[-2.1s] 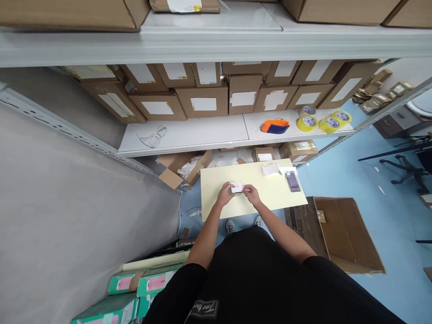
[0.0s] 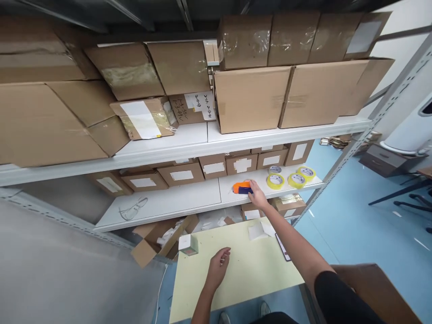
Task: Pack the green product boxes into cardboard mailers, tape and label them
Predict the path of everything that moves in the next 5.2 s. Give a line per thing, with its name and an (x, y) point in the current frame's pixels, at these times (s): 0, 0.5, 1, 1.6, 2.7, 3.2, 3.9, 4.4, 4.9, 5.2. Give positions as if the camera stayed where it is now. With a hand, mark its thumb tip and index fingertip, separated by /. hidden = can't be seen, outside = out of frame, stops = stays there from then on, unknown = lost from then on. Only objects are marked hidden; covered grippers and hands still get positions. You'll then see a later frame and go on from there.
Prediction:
orange and blue tape dispenser: (242, 188) (234, 204) (258, 254) (273, 268) stops
left hand: (229, 254)/(230, 249) (221, 291)/(221, 288) (216, 295)/(219, 291) (202, 321)/(206, 313) unknown
right hand: (249, 194)/(247, 183) (240, 209)/(238, 202) (261, 263)/(260, 256) (260, 277)/(258, 262) outside unknown

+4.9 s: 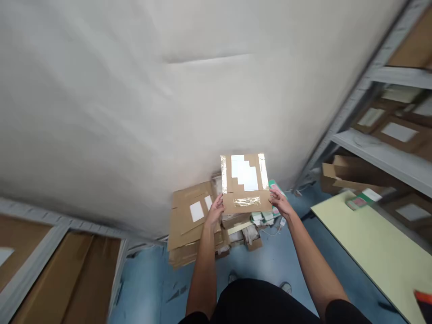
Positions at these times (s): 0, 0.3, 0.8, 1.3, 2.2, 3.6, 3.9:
brown cardboard mailer with white labels: (245, 184) (311, 188) (408, 216) (384, 218) (404, 240) (403, 236) (402, 234)
left hand: (227, 207)/(223, 192) (288, 203)/(283, 187) (362, 213)/(360, 199) (360, 206)/(362, 202) (417, 211)/(405, 206) (404, 215)/(387, 206) (411, 224)/(395, 211)
right hand: (269, 199)/(267, 191) (347, 217)/(343, 204) outside (396, 250)/(399, 245) (410, 266)/(409, 260) (423, 257)/outside (415, 253)/(423, 252)

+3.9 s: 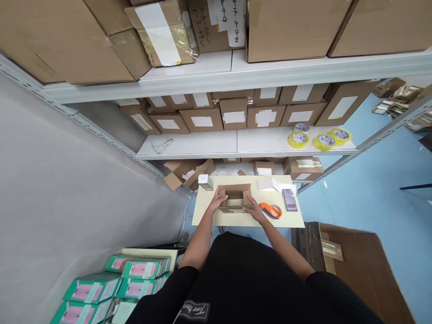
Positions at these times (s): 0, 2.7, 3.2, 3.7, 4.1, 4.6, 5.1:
orange and blue tape dispenser: (271, 211) (271, 211) (269, 207) (273, 212) (248, 197) (246, 203) (246, 206)
brown cardboard mailer with white labels: (235, 198) (236, 205) stops
left hand: (229, 195)/(222, 186) (227, 197)/(218, 193) (230, 198)/(221, 193) (231, 198)/(223, 193) (231, 197)/(223, 194) (229, 194)/(226, 193) (239, 191)/(240, 193)
right hand: (244, 208)/(247, 197) (250, 204)/(254, 198) (266, 216)/(268, 211) (271, 213)/(273, 213) (246, 203)/(249, 199) (243, 208)/(246, 205) (243, 210)/(246, 206)

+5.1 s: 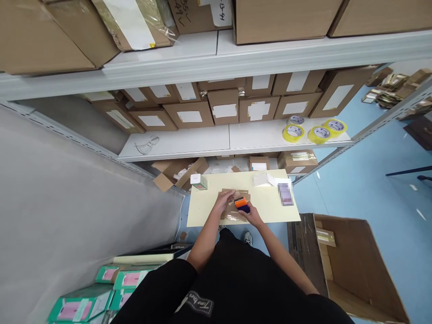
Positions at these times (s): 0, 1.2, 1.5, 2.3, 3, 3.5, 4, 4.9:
orange and blue tape dispenser: (242, 205) (239, 201) (239, 201) (238, 199) (237, 200) (237, 200) (237, 199) (266, 203)
left hand: (234, 191)/(235, 193) (209, 197)/(210, 200) (216, 197)/(216, 203) (218, 202)/(218, 199) (208, 198)/(209, 195) (209, 199)/(213, 193) (217, 202)/(215, 199) (219, 197)/(220, 198)
right hand: (239, 210)/(242, 206) (239, 203)/(245, 203) (238, 202)/(243, 202) (236, 202)/(243, 201) (235, 202)/(242, 200) (235, 202)/(242, 199) (236, 201)/(243, 200) (263, 204)/(273, 206)

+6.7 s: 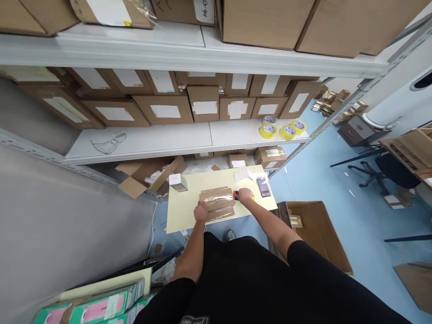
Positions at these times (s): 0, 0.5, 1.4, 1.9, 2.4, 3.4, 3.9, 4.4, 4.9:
orange and blue tape dispenser: (239, 194) (243, 196) (250, 200) stops
brown cardboard mailer with white labels: (218, 203) (216, 209) (218, 206) (217, 194) (218, 195) (219, 196) (218, 192) (209, 191) (208, 215)

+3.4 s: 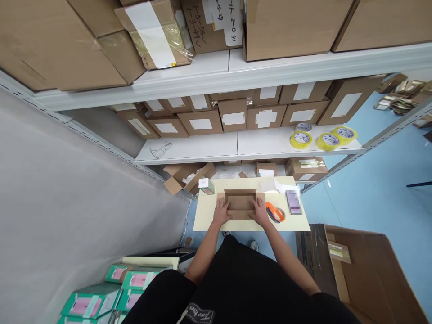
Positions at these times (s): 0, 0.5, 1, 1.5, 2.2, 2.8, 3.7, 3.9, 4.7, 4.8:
brown cardboard mailer with white labels: (240, 204) (241, 200) (233, 198) (229, 221) outside outside outside outside (217, 238) (223, 229)
slim white wrapped packets: hidden hidden hidden hidden hidden hidden outside outside (219, 249) (224, 239)
right hand: (250, 214)/(251, 201) (257, 212)/(256, 199) (245, 206)/(248, 195) (233, 209)/(226, 203) (188, 301)/(182, 292) outside outside outside (234, 228)/(228, 217) (240, 221)/(234, 209)

